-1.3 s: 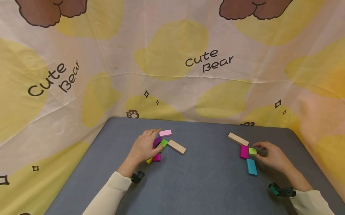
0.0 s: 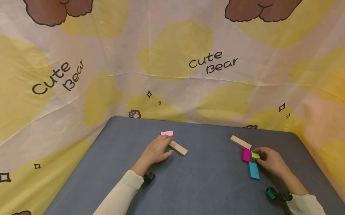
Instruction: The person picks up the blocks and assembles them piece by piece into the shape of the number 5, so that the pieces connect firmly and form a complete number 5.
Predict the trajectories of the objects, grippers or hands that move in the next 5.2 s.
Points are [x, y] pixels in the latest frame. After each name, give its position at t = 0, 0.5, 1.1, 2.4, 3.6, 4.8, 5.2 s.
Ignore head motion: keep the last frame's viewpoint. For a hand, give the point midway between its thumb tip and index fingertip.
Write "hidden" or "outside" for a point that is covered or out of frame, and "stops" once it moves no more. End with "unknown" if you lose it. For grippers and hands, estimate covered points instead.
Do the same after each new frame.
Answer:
small lime green square block: [256, 155] [257, 150] [235, 141] [213, 141] stops
long plain wooden block: [178, 148] [179, 148] [180, 148] [180, 149] [198, 140] [202, 140] [202, 139]
left hand: [171, 145] [175, 146] [178, 148] [180, 149] [198, 140] [202, 140] [202, 140]
right hand: [254, 157] [256, 153] [234, 142] [211, 141] stops

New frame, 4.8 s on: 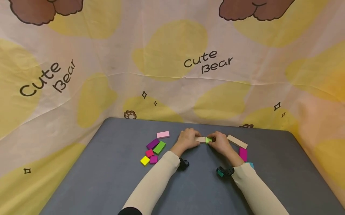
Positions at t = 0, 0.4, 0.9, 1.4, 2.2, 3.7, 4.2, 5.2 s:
light pink rectangular block: [163, 134] [163, 134] [163, 134] [163, 134] [165, 134] [177, 136] [180, 139] [180, 141]
left hand: [199, 140] [199, 140] [198, 137] [182, 133] [167, 134] [177, 137] [180, 139] [179, 141]

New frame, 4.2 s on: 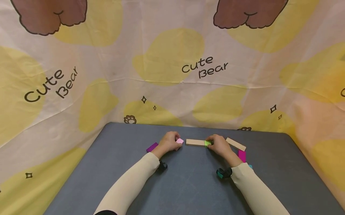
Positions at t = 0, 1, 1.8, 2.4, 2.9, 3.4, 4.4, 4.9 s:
left hand: [179, 142] [178, 144] [181, 145] [179, 143] [170, 147] [164, 152] [162, 153] [166, 152]

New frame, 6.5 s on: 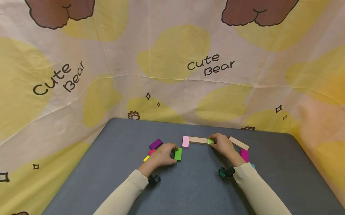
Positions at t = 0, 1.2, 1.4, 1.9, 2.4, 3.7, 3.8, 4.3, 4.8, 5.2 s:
green rectangular block: [178, 154] [185, 153] stops
long plain wooden block: [239, 143] [239, 143] [239, 143] [239, 143] [239, 143] [235, 142] [235, 141] [235, 142] [230, 140] [222, 143]
right hand: [207, 142] [208, 142] [208, 142] [208, 142] [208, 141] [230, 139] [230, 140] [231, 141] [227, 138] [218, 142]

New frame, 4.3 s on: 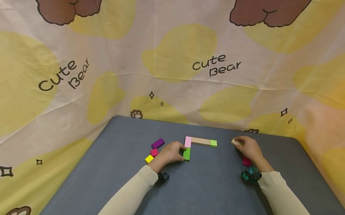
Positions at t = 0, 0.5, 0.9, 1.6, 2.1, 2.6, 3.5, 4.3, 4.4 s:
long plain wooden block: [238, 144] [234, 142] [225, 145] [206, 157] [199, 161] [198, 161] [199, 161] stops
right hand: [234, 143] [230, 140] [221, 144] [202, 156] [195, 161] [193, 161] [192, 160] [202, 154] [205, 153]

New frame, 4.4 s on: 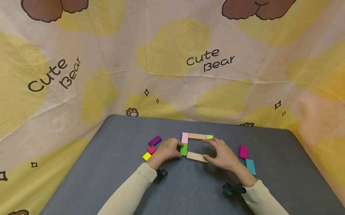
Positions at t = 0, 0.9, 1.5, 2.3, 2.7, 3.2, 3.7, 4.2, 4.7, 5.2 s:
magenta rectangular block: [243, 152] [243, 152] [243, 152] [243, 151] [242, 150] [234, 152] [222, 160] [213, 166] stops
right hand: [201, 149] [225, 147] [236, 149] [238, 151] [237, 150] [230, 151] [217, 160] [208, 166] unknown

